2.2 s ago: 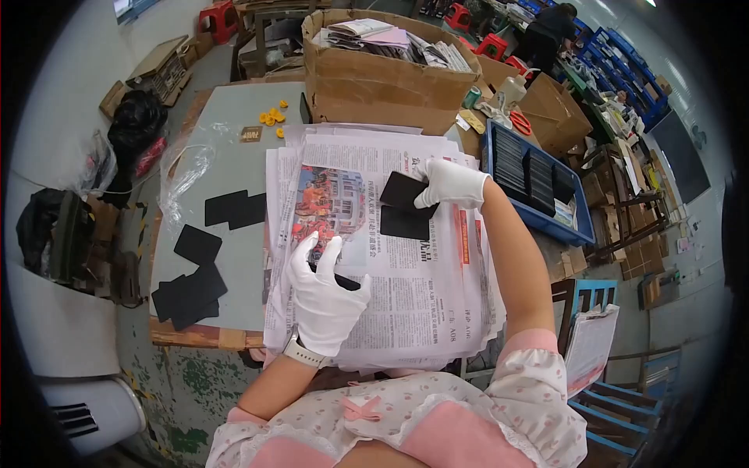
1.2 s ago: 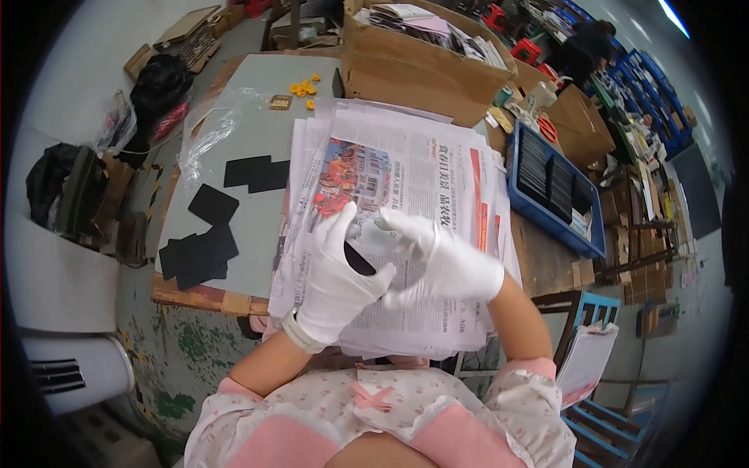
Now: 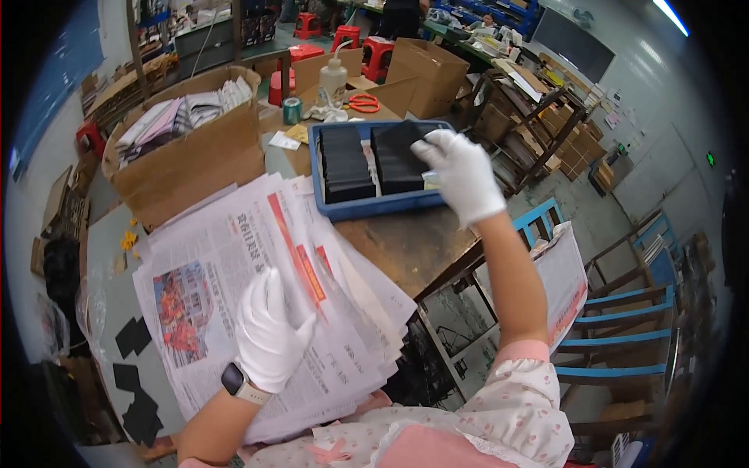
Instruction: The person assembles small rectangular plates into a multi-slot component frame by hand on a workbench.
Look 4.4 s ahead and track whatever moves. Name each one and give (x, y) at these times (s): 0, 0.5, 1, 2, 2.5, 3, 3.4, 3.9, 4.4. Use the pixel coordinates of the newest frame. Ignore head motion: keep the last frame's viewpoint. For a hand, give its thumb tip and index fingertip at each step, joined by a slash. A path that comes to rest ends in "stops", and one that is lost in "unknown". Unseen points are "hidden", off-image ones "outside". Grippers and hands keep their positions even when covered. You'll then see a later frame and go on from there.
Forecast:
stack of black plates: (418, 140) (436, 156) (423, 157) (423, 157) (423, 157) hidden hidden hidden hidden
newspaper sheet with red banner: (561, 284) (561, 284) (561, 288) (551, 294) (551, 290) (522, 254) (214, 312) (265, 350) (272, 408)
black multi-slot frame: hidden hidden hidden hidden hidden (557, 309) (557, 309) (557, 309) (560, 292)
left hand: (294, 310)/(263, 264) (291, 314)/(275, 280) (270, 309)/(257, 273) (192, 360)/(173, 325) (199, 380)/(186, 350) (199, 392)/(187, 364) (204, 378)/(182, 345) (231, 309)/(217, 276) (251, 308)/(238, 275)
right hand: (408, 141)/(414, 135) (435, 140)/(440, 136) (517, 241)/(547, 238) (513, 283)/(536, 285) (525, 278)/(525, 278) (496, 252)/(490, 240) (234, 431)/(234, 416) (457, 249)/(470, 239) (549, 304)/(559, 308)

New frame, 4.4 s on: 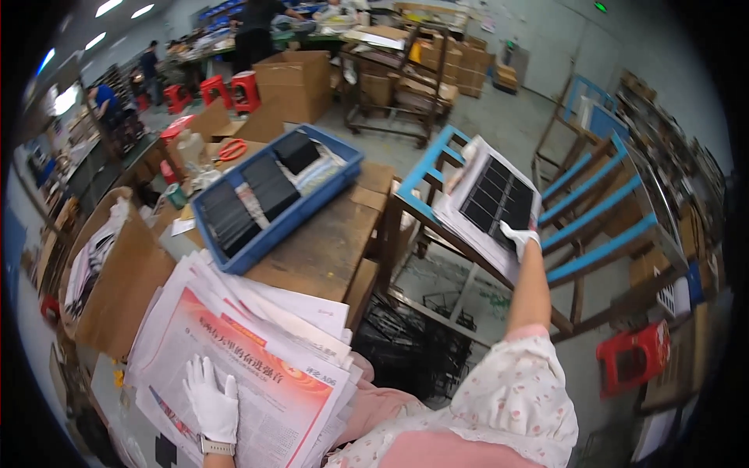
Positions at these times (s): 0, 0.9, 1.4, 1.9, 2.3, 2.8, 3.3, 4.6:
black multi-slot frame: (497, 202) (105, 451) hidden hidden (112, 454) (111, 434) (118, 423) hidden
left hand: (221, 376)/(196, 355) (134, 437)/(121, 422) (129, 448)/(128, 429) (121, 432)/(131, 424) (126, 428)/(138, 420) (138, 422)/(136, 415) (122, 424)/(125, 409) (73, 382)/(93, 399)
right hand: (494, 219)/(508, 217) (189, 384)/(208, 381) (122, 383)/(128, 356) (109, 362)/(126, 360) (124, 354)/(137, 354) (130, 361)/(143, 356) (125, 348)/(144, 354) (66, 311)/(92, 308)

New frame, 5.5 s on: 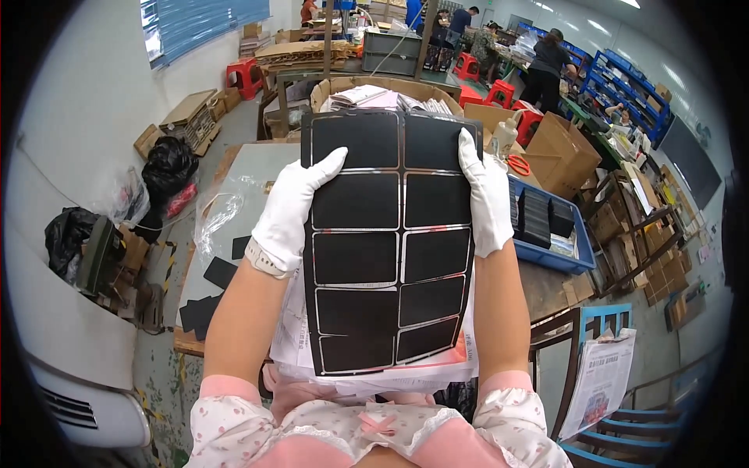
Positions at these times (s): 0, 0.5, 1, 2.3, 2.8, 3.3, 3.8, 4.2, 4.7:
black multi-slot frame: (400, 246) (395, 254) (387, 266) (373, 277) (375, 276) (383, 275) (392, 256) (390, 254) (343, 234)
left hand: (331, 144)/(341, 147) (341, 163)/(348, 179) (346, 204)/(342, 212) (335, 212)/(334, 219) (339, 214)/(332, 216) (350, 230)/(350, 222) (353, 242)/(328, 223) (372, 311)/(360, 260) (328, 215)/(324, 235)
right hand: (460, 120)/(434, 136) (435, 149)/(424, 163) (407, 179)/(414, 189) (397, 200)/(395, 217) (401, 200)/(396, 210) (403, 225)/(413, 231) (418, 215)/(437, 235) (395, 233)/(422, 248) (350, 243)/(353, 228)

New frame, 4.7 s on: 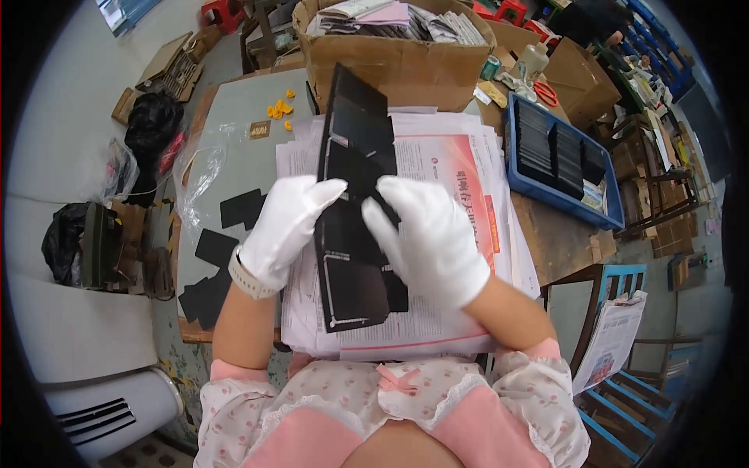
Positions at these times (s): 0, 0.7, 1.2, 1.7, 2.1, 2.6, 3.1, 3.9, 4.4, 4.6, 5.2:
black multi-slot frame: (356, 199) (354, 208) (369, 205) (368, 205) (324, 201) (315, 207) (329, 208) (301, 186) (481, 224) (483, 226) (491, 232)
left hand: (333, 176)/(331, 200) (321, 195)/(323, 219) (329, 202)/(333, 219) (324, 216)/(334, 211) (290, 198)/(304, 210) (284, 203)/(309, 213) (268, 202)/(299, 212) (239, 188)/(274, 188) (456, 227)/(422, 229) (476, 214)/(459, 165) (462, 302)/(456, 243)
right hand: (366, 213)/(368, 190) (369, 153)/(376, 134) (376, 133)/(386, 128) (378, 132)/(387, 127) (372, 131)/(382, 126) (369, 132)/(379, 126) (370, 132)/(381, 124) (373, 91)/(368, 110) (521, 175)/(525, 187) (518, 180)/(523, 191) (513, 168)/(524, 182)

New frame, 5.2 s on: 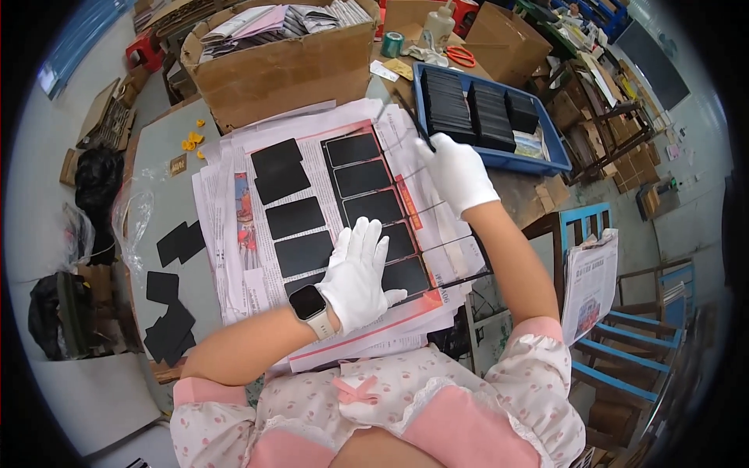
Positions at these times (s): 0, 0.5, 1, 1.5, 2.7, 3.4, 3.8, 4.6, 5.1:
black multi-slot frame: (404, 208) (347, 233) (327, 225) (295, 236) (322, 228) (305, 229) (336, 240) (502, 351) hidden
left hand: (395, 286)/(372, 229) (359, 230)/(350, 263) (336, 254)/(342, 282) (253, 260)/(264, 288) (337, 250)/(345, 280) (223, 272)/(249, 301) (250, 304)/(276, 329) (287, 301)/(300, 306) (243, 309)/(250, 306)
right hand: (408, 136)/(428, 147) (280, 155)/(292, 173) (368, 120)/(376, 119) (339, 133)/(345, 133) (341, 136)/(348, 137) (366, 109)/(365, 111) (402, 239)/(396, 261) (532, 353)/(526, 360) (474, 282)/(476, 273)

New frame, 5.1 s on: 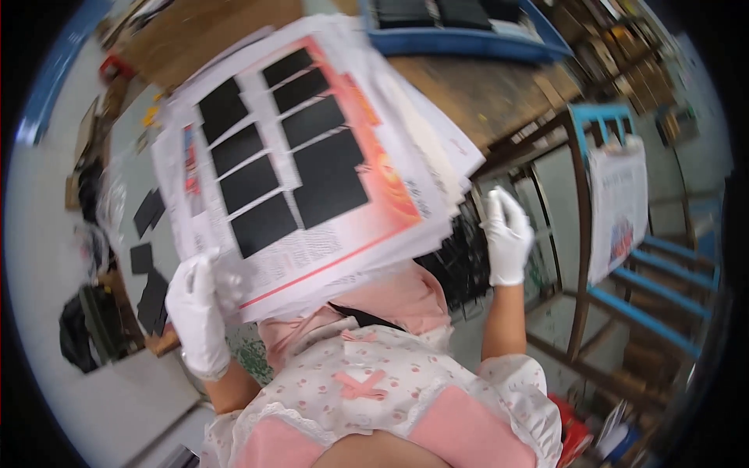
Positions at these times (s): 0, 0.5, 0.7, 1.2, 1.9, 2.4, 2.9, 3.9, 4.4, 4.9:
black rectangular plate: (226, 122) (226, 122) (226, 122) (226, 122) (225, 106) (213, 149) hidden hidden hidden hidden
black rectangular plate: (263, 225) (264, 227) (257, 229) (245, 209) (256, 206) (247, 217) stops
black rectangular plate: (287, 67) (287, 67) (287, 67) (287, 67) (287, 67) (287, 67) (287, 67) (287, 67) (285, 64) (249, 79)
black rectangular plate: (300, 90) (300, 90) (300, 90) (300, 90) (300, 90) (300, 90) (300, 90) (300, 90) (295, 70) (256, 81)
left hand: (193, 249)/(206, 246) (288, 248)/(216, 203) (273, 229)/(201, 189) (259, 200)/(195, 176) (262, 205)/(215, 175) (261, 208)/(204, 180) (259, 206)/(189, 176) (261, 210)/(204, 180) stops
right hand: (483, 195)/(486, 183) (251, 230)/(257, 201) (243, 198)/(249, 183) (222, 156)/(227, 122) (237, 109)/(237, 81) (217, 165)/(228, 137) (301, 179)/(270, 144) (334, 126)/(321, 96) (315, 78)/(308, 45) (276, 87)/(276, 66)

